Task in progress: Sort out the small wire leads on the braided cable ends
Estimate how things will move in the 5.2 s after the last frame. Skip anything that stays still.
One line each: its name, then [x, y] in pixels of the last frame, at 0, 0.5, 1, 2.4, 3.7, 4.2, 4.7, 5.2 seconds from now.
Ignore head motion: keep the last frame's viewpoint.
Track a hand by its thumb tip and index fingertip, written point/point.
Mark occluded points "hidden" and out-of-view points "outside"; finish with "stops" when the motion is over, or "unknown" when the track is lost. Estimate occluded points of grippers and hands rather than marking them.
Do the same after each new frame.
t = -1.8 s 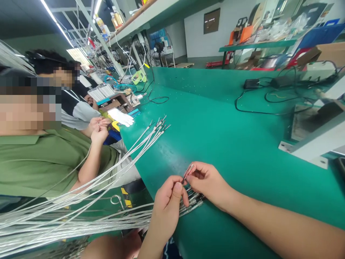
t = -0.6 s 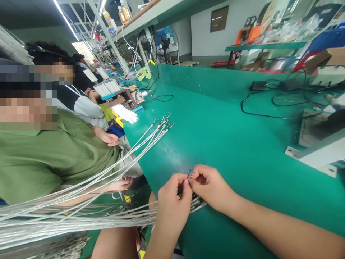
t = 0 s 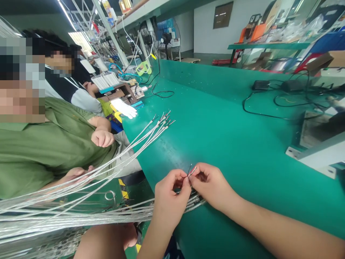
braided cable with small wire leads: [188, 176] [188, 176] [187, 178] [183, 176] [183, 174] [184, 174] [183, 173] [181, 171]
left hand: [187, 179]/[188, 179] [186, 179]/[187, 182] [184, 181]/[186, 184] [181, 175]/[181, 177] [183, 178]/[184, 180] [181, 176]/[185, 179] stops
right hand: [191, 178]/[192, 182] [192, 177]/[193, 182] [190, 181]/[192, 183] [189, 174]/[191, 175] [191, 174]/[192, 175] [193, 171]/[192, 173] [198, 177]/[193, 179] [200, 180]/[190, 179]

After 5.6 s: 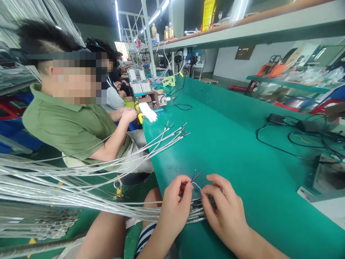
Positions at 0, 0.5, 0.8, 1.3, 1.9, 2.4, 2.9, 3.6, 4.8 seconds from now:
braided cable with small wire leads: [192, 181] [195, 184] [192, 182] [191, 180] [190, 182] [192, 188] [192, 187] [194, 190] [190, 183]
left hand: [191, 183]/[193, 185] [193, 186]/[194, 187] [191, 185]/[193, 186] [190, 184]/[192, 185] [189, 185]/[192, 187] [187, 187]/[191, 184] [187, 191]/[193, 188] [188, 192]/[190, 194] [187, 186]/[189, 185]
right hand: [207, 194]/[204, 192] [208, 185]/[207, 189] [206, 194]/[202, 191] [207, 182]/[208, 176] [203, 184]/[201, 180] [200, 187]/[195, 185] [199, 187]/[195, 186] [201, 184]/[208, 185] [211, 170]/[212, 165]

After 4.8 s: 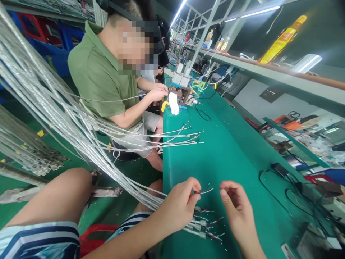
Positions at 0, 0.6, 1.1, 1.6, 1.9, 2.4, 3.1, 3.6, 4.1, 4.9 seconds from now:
braided cable with small wire leads: [201, 193] [201, 194] [203, 197] [202, 195] [202, 195] [202, 196] [200, 192] [201, 194] [203, 199] [204, 201]
right hand: [225, 191]/[225, 187] [213, 193]/[215, 192] [208, 198]/[209, 197] [216, 196]/[224, 199] [218, 196]/[228, 201] [227, 191]/[230, 191] [216, 198]/[213, 197] [212, 207]/[210, 206] [208, 203]/[209, 199] [209, 205]/[213, 201]

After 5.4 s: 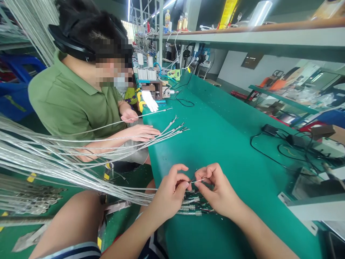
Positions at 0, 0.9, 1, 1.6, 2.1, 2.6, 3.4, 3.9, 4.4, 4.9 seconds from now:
left hand: [187, 181]/[188, 172] [188, 181]/[186, 172] [188, 181]/[186, 173] [189, 181]/[188, 173] [189, 182]/[189, 174] [187, 180]/[186, 173] [184, 178]/[186, 174] [185, 181]/[188, 177] [187, 183]/[191, 180] [188, 185]/[192, 181]
right hand: [199, 182]/[207, 180] [214, 167]/[217, 166] [207, 168]/[207, 167] [201, 174]/[201, 179] [195, 179]/[198, 182] [202, 173]/[206, 179] [199, 175]/[199, 175] [199, 175]/[199, 178] [195, 184]/[199, 180] [195, 186]/[199, 181]

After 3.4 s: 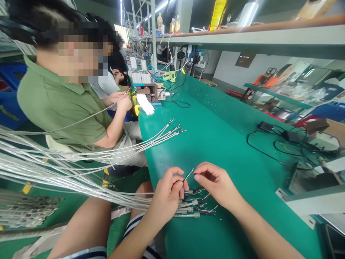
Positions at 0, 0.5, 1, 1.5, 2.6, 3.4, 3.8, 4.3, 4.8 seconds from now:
braided cable with small wire leads: [185, 180] [187, 183] [189, 186] [189, 189] [191, 189] [186, 181] [184, 178] [184, 180] [185, 183]
left hand: [181, 180]/[183, 175] [182, 182]/[185, 179] [184, 185]/[188, 181] [185, 186]/[189, 182] [186, 186]/[188, 181] [183, 181]/[185, 177] [182, 177]/[183, 174] [182, 180]/[185, 174] [181, 182]/[186, 176]
right hand: [196, 176]/[196, 176] [195, 176]/[196, 179] [191, 185]/[196, 181] [191, 187]/[196, 182] [199, 188]/[205, 181] [201, 177]/[198, 174] [197, 181]/[198, 184] [193, 187]/[190, 189] [193, 183]/[202, 184]

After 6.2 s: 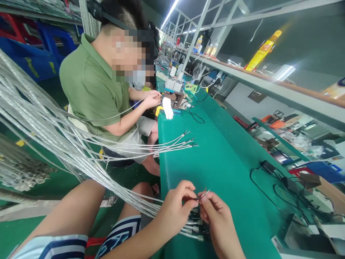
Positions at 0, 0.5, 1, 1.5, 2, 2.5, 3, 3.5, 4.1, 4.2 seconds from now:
braided cable with small wire leads: [197, 199] [198, 199] [198, 200] [199, 201] [200, 201] [200, 205] [195, 202] [201, 206] [201, 203] [201, 203]
left hand: [195, 202]/[197, 192] [194, 202]/[197, 196] [194, 201]/[198, 194] [195, 203]/[197, 198] [198, 203]/[194, 212] [196, 206]/[191, 217] [196, 206]/[193, 220] [197, 207]/[189, 219] [198, 204]/[192, 216] [198, 204]/[193, 216]
right hand: [205, 196]/[200, 202] [208, 195]/[203, 202] [214, 199]/[210, 202] [206, 197]/[205, 199] [207, 200]/[205, 210] [211, 198]/[202, 214] [202, 200]/[196, 222] [215, 198]/[211, 219] [213, 195]/[203, 216] [213, 194]/[205, 216]

